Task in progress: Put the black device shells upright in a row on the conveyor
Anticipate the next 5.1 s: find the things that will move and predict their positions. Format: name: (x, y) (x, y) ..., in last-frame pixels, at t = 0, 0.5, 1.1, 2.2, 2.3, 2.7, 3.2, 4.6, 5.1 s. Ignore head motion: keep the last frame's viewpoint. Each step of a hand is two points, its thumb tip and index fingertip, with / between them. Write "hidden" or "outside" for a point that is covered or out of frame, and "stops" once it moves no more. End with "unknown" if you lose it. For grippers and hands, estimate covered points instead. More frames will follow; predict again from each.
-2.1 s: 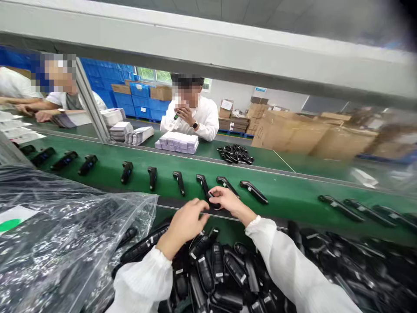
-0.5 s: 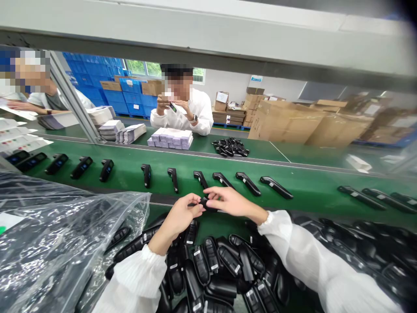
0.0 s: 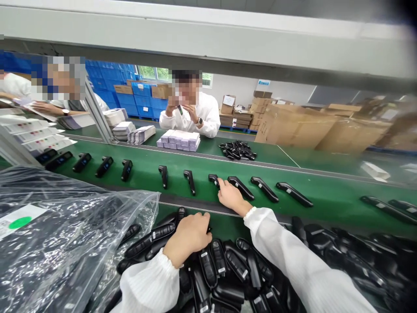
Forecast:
black plastic shell: (220, 186) (228, 186) (264, 195) stops
black plastic shell: hidden (203, 206) (216, 188) (234, 191) stops
black plastic shell: hidden hidden hidden (208, 204) (208, 193) (210, 183) (245, 194) stops
black plastic shell: hidden hidden hidden hidden hidden hidden (190, 205) (190, 211) (193, 191)
left hand: (208, 235)/(210, 227) (201, 203)/(200, 196) (216, 220)/(212, 216) (201, 199)/(202, 197) (202, 204)/(201, 200) (200, 221)/(205, 221) (200, 201)/(195, 203) (197, 203)/(194, 212) (178, 219)/(185, 212)
right hand: (221, 191)/(218, 180) (224, 183)/(225, 175) (213, 185)/(211, 180) (206, 198)/(202, 192) (205, 194)/(203, 188) (211, 188)/(211, 181) (204, 203)/(195, 190) (194, 215)/(186, 205) (197, 196)/(193, 189)

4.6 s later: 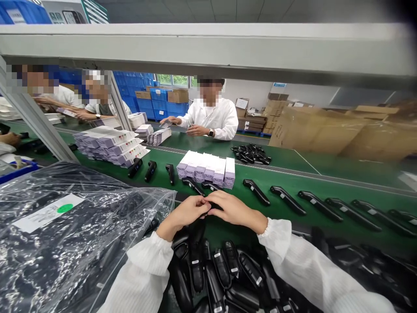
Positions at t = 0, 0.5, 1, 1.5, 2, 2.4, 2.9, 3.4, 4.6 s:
black plastic shell: (205, 209) (207, 190) (212, 190) hidden hidden hidden hidden hidden hidden
black plastic shell: hidden hidden (194, 200) (203, 185) (204, 183) (210, 183) (218, 183) (226, 185) (226, 185)
black plastic shell: hidden hidden hidden hidden hidden (198, 196) (193, 192) (200, 185) (223, 188)
left hand: (212, 202)/(209, 210) (193, 216)/(199, 210) (198, 205)/(199, 195) (203, 196)/(198, 197) (202, 228)/(207, 221) (197, 193)/(192, 201) (192, 195)/(190, 200) (189, 219)/(190, 210) (186, 207)/(185, 207)
right hand: (209, 213)/(201, 203) (211, 196)/(206, 189) (215, 194)/(214, 184) (203, 188)/(201, 182) (208, 190)/(205, 185) (213, 190)/(212, 184) (216, 183)/(220, 177) (199, 190)/(197, 187) (202, 192)/(201, 185)

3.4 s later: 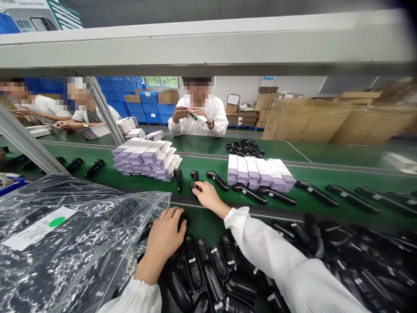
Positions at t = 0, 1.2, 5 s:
black plastic shell: (195, 185) (218, 186) hidden
left hand: (186, 220)/(186, 211) (181, 209)/(181, 209) (194, 236)/(193, 238)

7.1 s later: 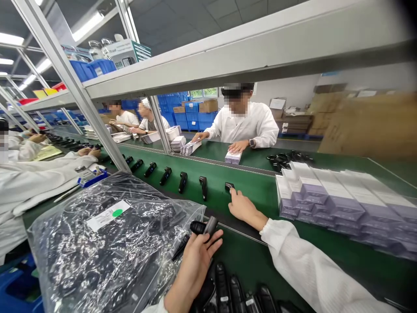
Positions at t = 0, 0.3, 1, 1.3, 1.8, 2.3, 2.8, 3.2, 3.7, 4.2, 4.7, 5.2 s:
black plastic shell: (234, 193) (233, 194) (267, 218) stops
black plastic shell: (210, 227) (213, 228) (217, 228) (221, 213) (234, 198) (244, 199) (267, 235) stops
black plastic shell: (198, 227) (198, 229) (197, 235) (202, 240) (211, 240) (220, 251) (228, 261) (232, 206) (240, 200) (247, 205) (281, 232) (281, 232)
black plastic shell: hidden hidden hidden hidden hidden hidden hidden hidden (220, 264) (216, 263) (216, 220) (239, 196)
left hand: (209, 232)/(207, 231) (212, 231)/(207, 225) (210, 230)/(209, 227) (213, 229)/(214, 228) (219, 238)/(219, 225) (227, 250)/(226, 233) (228, 261)/(230, 246) (223, 299)/(230, 266) (217, 258)/(222, 250) (215, 262)/(224, 253) (206, 246)/(206, 232) (218, 277)/(219, 257)
right hand: (233, 203)/(231, 190) (235, 199)/(234, 191) (218, 219)/(216, 212) (218, 202)/(215, 197) (237, 202)/(235, 192) (243, 200)/(243, 193) (228, 264)/(219, 253) (234, 207)/(233, 204) (240, 201)/(242, 193) (243, 203)/(235, 196) (222, 223)/(220, 219) (241, 202)/(238, 193)

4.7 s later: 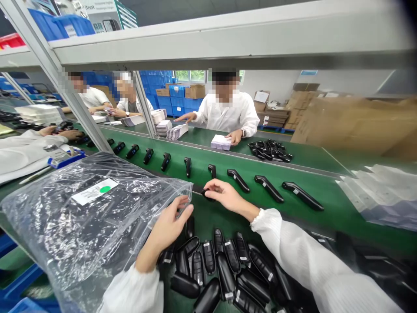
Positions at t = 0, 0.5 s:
black plastic shell: (201, 190) (221, 175)
left hand: (192, 209)/(192, 200) (201, 232)/(202, 220)
right hand: (206, 192)/(204, 190) (222, 180)/(220, 173)

